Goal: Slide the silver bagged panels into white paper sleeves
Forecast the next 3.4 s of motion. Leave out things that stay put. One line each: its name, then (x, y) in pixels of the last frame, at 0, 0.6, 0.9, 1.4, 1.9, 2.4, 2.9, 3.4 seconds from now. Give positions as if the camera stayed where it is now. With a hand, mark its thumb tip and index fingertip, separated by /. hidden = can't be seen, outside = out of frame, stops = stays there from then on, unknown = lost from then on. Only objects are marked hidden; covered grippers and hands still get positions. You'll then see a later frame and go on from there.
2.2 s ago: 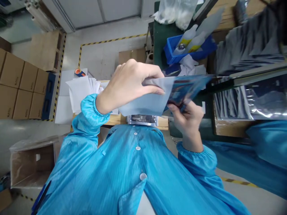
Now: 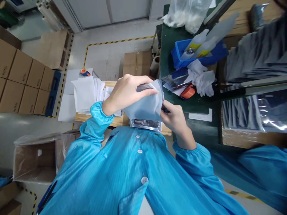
silver bagged panel: (161, 99) (151, 102) hidden hidden hidden hidden hidden hidden
white paper sleeve: (146, 105) (138, 110) (151, 79) (142, 87) (112, 99) (114, 100) stops
silver bagged panel: (146, 124) (146, 124) (146, 124) (146, 124) (148, 111) (148, 110) (147, 110) (165, 108)
white paper sleeve: hidden hidden hidden hidden hidden hidden (134, 105) (147, 101)
left hand: (154, 92)/(154, 88) (141, 90)/(141, 83) (127, 99)/(113, 94) (136, 113)/(134, 111) (117, 106)/(115, 107) (117, 111)/(115, 113) (135, 112)/(133, 111) (141, 108)/(141, 110)
right hand: (156, 109)/(152, 106) (150, 110)/(148, 106) (157, 96)/(159, 91) (145, 97)/(147, 95) (160, 107)/(161, 106) (162, 109)/(163, 107) (154, 106)/(158, 109) (174, 109)/(173, 112)

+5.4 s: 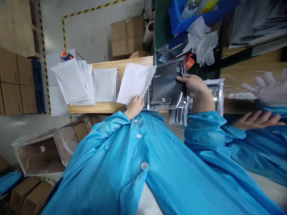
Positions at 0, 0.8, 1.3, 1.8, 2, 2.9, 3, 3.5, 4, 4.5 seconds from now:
silver bagged panel: (168, 84) (165, 83) (164, 83) (177, 87) (169, 81) (191, 69) (206, 67) (187, 61) (181, 55) (231, 57)
white paper sleeve: (135, 84) (137, 82) (137, 83) (135, 91) (136, 91) (157, 56) (167, 57) (185, 71) (162, 77) (184, 21)
left hand: (143, 101)/(143, 100) (139, 107)/(141, 107) (149, 110)/(149, 111) (156, 59)/(149, 66) (159, 58)/(151, 50) (146, 95)/(146, 98) (151, 101)/(146, 100) (244, 45)/outside (224, 19)/(199, 21) (156, 63)/(102, 32)
right hand: (176, 78)/(176, 78) (174, 78)/(174, 78) (167, 82)/(168, 84) (174, 95)/(176, 95) (162, 88)/(163, 88) (177, 76)/(174, 76) (192, 74)/(188, 77) (204, 79)/(191, 66) (192, 74)/(181, 65) (224, 52)/(210, 51)

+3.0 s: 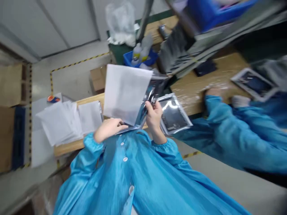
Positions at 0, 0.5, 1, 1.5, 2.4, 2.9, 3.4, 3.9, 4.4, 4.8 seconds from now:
silver bagged panel: (152, 96) (136, 97) (131, 94) (157, 91) hidden hidden hidden hidden hidden hidden
white paper sleeve: (126, 94) (161, 104) (139, 109) (137, 74) (101, 113) (100, 120) (100, 124) (88, 122) stops
silver bagged panel: (125, 124) (125, 124) (125, 124) (125, 124) (125, 124) (125, 124) (125, 124) (124, 116) stops
left hand: (128, 124)/(124, 125) (136, 98)/(145, 87) (127, 89)/(122, 86) (116, 102)/(79, 90) (111, 130)/(109, 128) (109, 131)/(107, 131) (112, 134)/(110, 134) (102, 123)/(103, 125) (107, 125)/(107, 128) (114, 122)/(113, 124)
right hand: (145, 102)/(145, 103) (145, 106)/(137, 100) (139, 105)/(132, 100) (150, 90)/(147, 88) (122, 95)/(122, 94) (117, 105)/(120, 107) (113, 111)/(118, 114) (130, 113)/(132, 110) (132, 108)/(134, 110) (125, 112)/(131, 114)

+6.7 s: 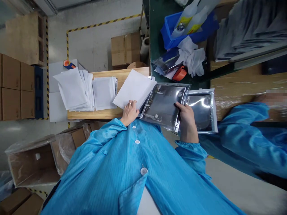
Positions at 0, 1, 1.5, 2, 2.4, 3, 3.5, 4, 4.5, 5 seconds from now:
silver bagged panel: (165, 106) (162, 99) (160, 98) (140, 122) (139, 124) (144, 126) (140, 123) (141, 124) (142, 126) (145, 117)
white paper sleeve: (135, 91) (140, 89) (139, 89) (141, 96) (145, 98) (152, 98) (143, 99) (141, 97) (143, 101) (138, 90)
left hand: (137, 109)/(137, 103) (136, 113)/(129, 112) (139, 106)/(137, 106) (125, 107)/(123, 102) (124, 104)/(123, 104) (129, 105)/(128, 104) (126, 104)/(123, 103) (125, 104)/(121, 99) (126, 108)/(122, 103) (125, 108)/(122, 104)
right hand: (174, 102)/(176, 103) (165, 101)/(165, 102) (159, 102)/(160, 102) (168, 99)/(164, 101) (166, 111)/(164, 106) (182, 112)/(177, 110) (163, 116)/(160, 115) (161, 117)/(158, 122) (167, 111)/(165, 111) (163, 122)/(159, 115)

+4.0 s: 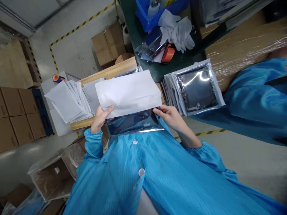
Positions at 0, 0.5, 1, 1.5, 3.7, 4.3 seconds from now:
silver bagged panel: (135, 122) (137, 123) (138, 114) (180, 91) (173, 74) (213, 66)
white paper sleeve: (129, 94) (132, 97) (124, 87) (132, 89) outside (180, 22)
left hand: (114, 106)/(111, 101) (117, 109)/(113, 105) (116, 110)/(114, 106) (122, 99)/(118, 88) (158, 68)/(132, 38) (147, 82)/(141, 85)
right hand: (152, 110)/(153, 114) (159, 102)/(158, 101) (157, 113)/(153, 107) (167, 97)/(168, 95) (210, 47)/(197, 48) (197, 57)/(195, 52)

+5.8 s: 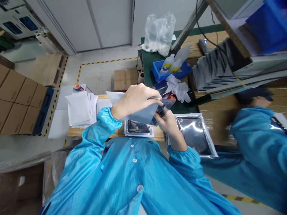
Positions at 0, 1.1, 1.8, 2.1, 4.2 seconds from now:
silver bagged panel: (165, 106) (177, 102) (157, 110) (152, 112) hidden
white paper sleeve: (141, 110) (148, 90) (142, 117) (139, 115) (107, 113)
right hand: (150, 113)/(153, 114) (155, 105)/(158, 99) (143, 119)/(145, 120) (142, 116)/(142, 115) unknown

